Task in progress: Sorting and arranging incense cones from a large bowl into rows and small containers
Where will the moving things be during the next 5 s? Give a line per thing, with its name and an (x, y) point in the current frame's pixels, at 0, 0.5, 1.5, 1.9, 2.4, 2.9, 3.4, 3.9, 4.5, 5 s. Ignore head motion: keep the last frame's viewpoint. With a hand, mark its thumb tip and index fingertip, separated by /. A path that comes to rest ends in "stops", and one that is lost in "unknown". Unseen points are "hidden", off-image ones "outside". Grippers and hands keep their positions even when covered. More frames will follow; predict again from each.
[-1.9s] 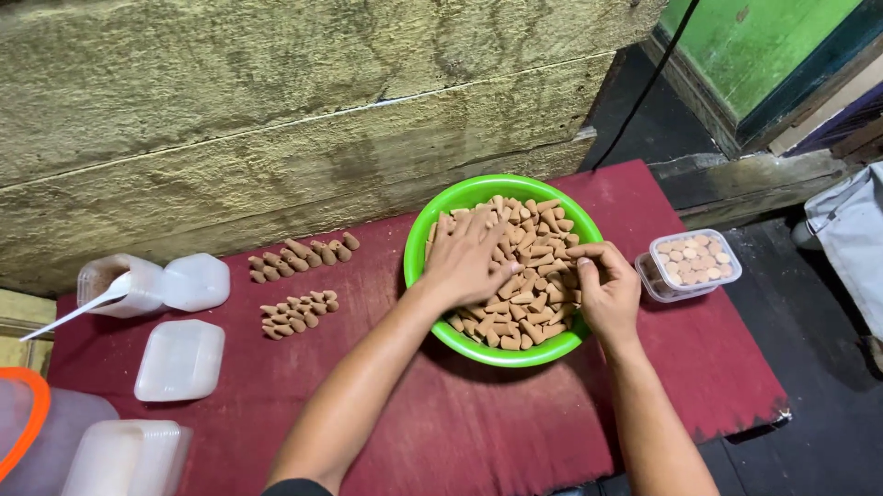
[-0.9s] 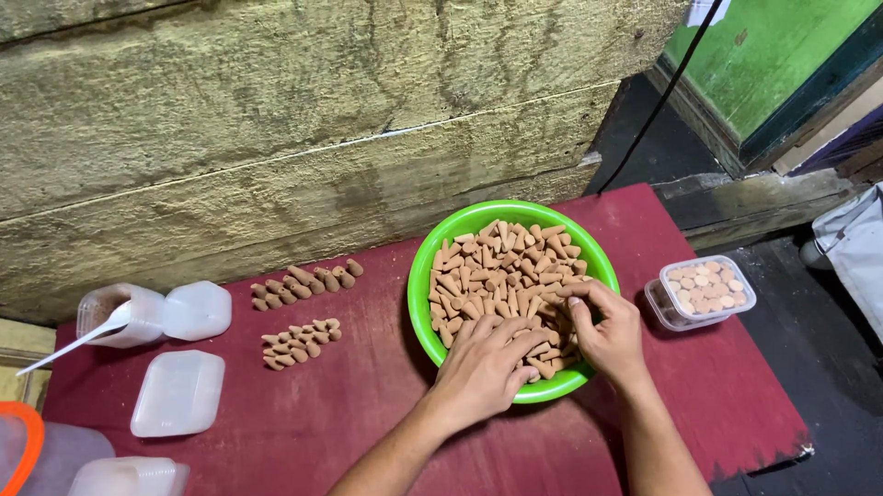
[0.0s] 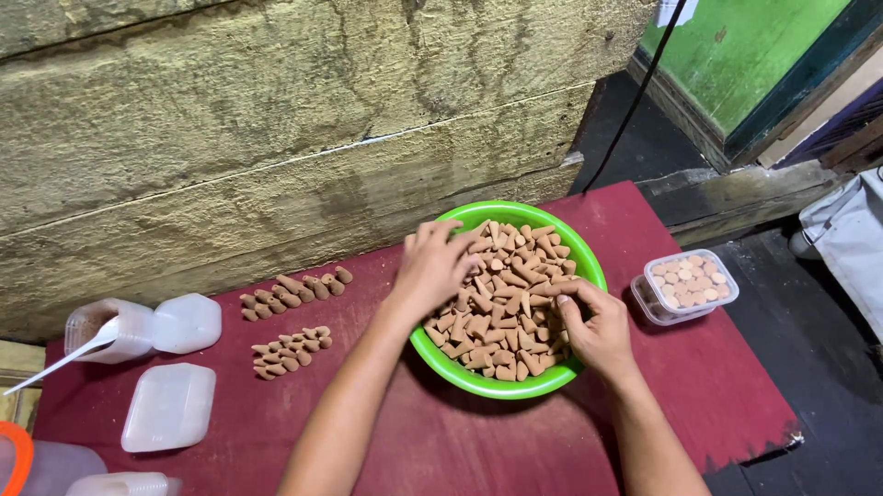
small bunch of brown incense cones: (563, 288) hidden hidden hidden (543, 235) (563, 252) (562, 250) (579, 245) stops
left hand: (469, 263)/(474, 241) (417, 255)/(426, 237) (417, 258)/(428, 245) (412, 250)/(426, 242) (412, 254)/(424, 238) (426, 270)/(442, 259) (532, 375)/(547, 319) (523, 325)/(534, 297) (545, 378)/(573, 334) (497, 294)/(515, 277)
right hand: (561, 293)/(544, 290) (513, 283)/(507, 254) (516, 300)/(511, 271) (440, 287)/(440, 273) (547, 240)/(548, 231) (565, 252)/(565, 238) (567, 248)/(566, 234) (586, 240)/(586, 225) stops

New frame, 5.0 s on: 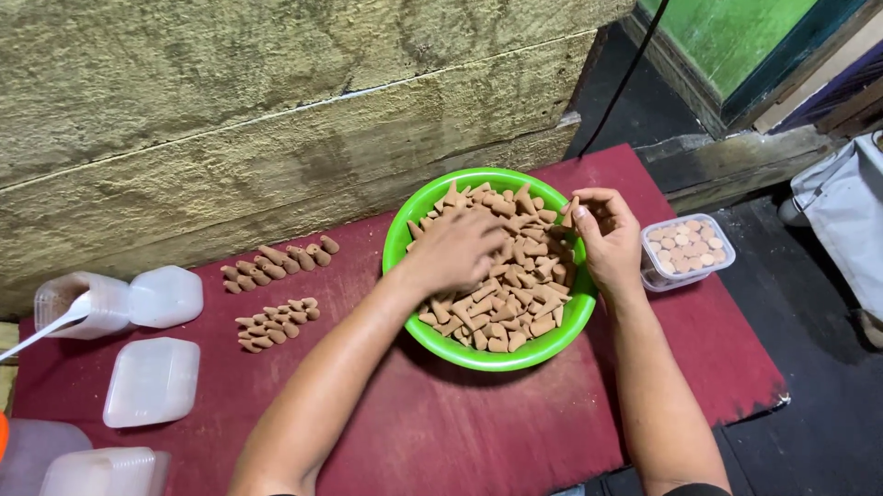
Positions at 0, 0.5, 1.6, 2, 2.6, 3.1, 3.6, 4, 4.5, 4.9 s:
small bunch of brown incense cones: (570, 212) (592, 209) (584, 212) (583, 211) (584, 212) (581, 212) (562, 211) (453, 253) (312, 323) (306, 320)
brown incense cone: hidden hidden hidden hidden hidden hidden (360, 317) (229, 353) (278, 323) (288, 316)
left hand: (486, 261)/(505, 244) (563, 290)/(575, 252) (558, 308)/(563, 282) (544, 307)/(551, 292) (542, 258)/(540, 245) (547, 268)/(546, 258) (361, 330)/(368, 307) (235, 360)/(232, 347) (282, 338)/(276, 329) (293, 329)/(286, 328)
right hand: (576, 205)/(576, 190) (603, 200)/(604, 186) (592, 204)/(593, 190) (592, 203)/(593, 190) (591, 205)/(593, 191) (591, 205)/(592, 185) (569, 207)/(572, 188) (456, 252)/(452, 230) (304, 330)/(302, 322) (303, 328)/(302, 322)

